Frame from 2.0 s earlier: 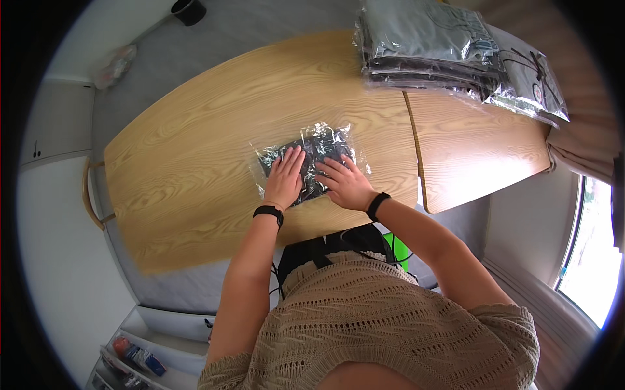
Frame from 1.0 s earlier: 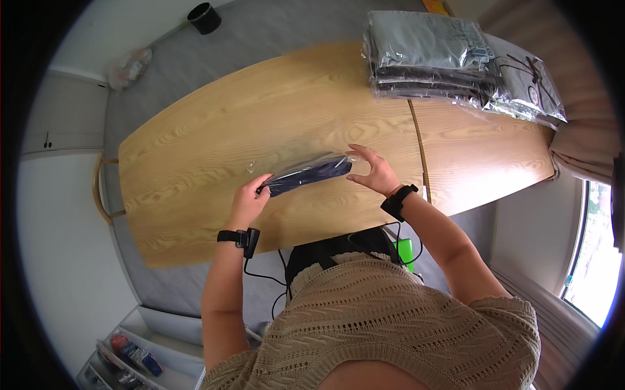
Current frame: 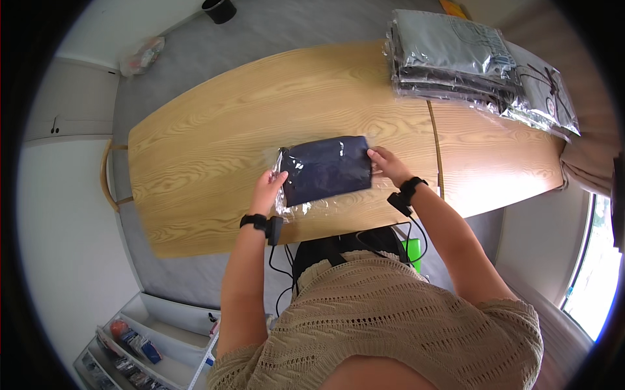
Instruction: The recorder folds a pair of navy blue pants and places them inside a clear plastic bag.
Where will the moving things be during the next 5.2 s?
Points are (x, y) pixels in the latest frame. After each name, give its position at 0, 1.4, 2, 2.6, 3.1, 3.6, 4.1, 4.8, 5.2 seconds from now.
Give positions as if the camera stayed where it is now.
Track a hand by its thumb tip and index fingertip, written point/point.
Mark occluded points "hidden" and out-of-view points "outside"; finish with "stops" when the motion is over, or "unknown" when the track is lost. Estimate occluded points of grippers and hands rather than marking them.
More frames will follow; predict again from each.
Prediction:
left hand: (288, 175)/(283, 176) (326, 170)/(318, 151) (327, 166)/(318, 147) (322, 175)/(316, 152) (323, 176)/(317, 153) (287, 174)/(272, 159) (298, 196)/(293, 195) (294, 201)/(292, 202) (296, 200)/(294, 205)
right hand: (368, 152)/(367, 155) (330, 168)/(328, 148) (329, 166)/(328, 145) (328, 177)/(329, 157) unknown

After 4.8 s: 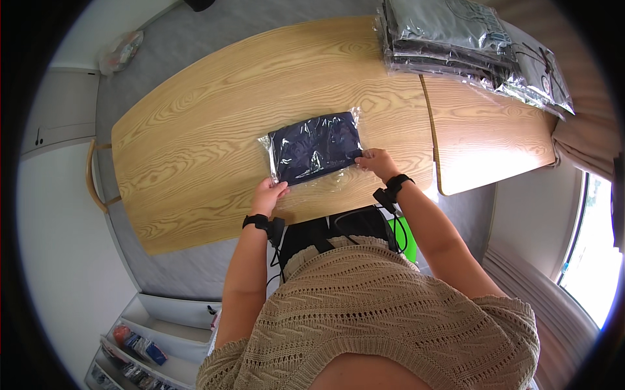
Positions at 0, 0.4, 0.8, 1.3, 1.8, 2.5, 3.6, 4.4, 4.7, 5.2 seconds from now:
navy pants in clear plastic bag: (314, 148) (317, 148) (317, 149) (313, 148) (313, 148) (313, 148) (313, 148) (312, 146) (311, 145) (274, 154)
left hand: (285, 183)/(283, 184) (287, 181)/(285, 187) (287, 181)/(284, 187) (309, 144)/(303, 123) stops
right hand: (354, 161)/(359, 162) (366, 160)/(376, 155) (312, 153)/(306, 134) (314, 152)/(309, 132) (316, 154)/(312, 136) (317, 154)/(310, 134) (317, 157)/(316, 134) (354, 139)/(366, 133) (345, 147)/(352, 145) (306, 150)/(311, 145)

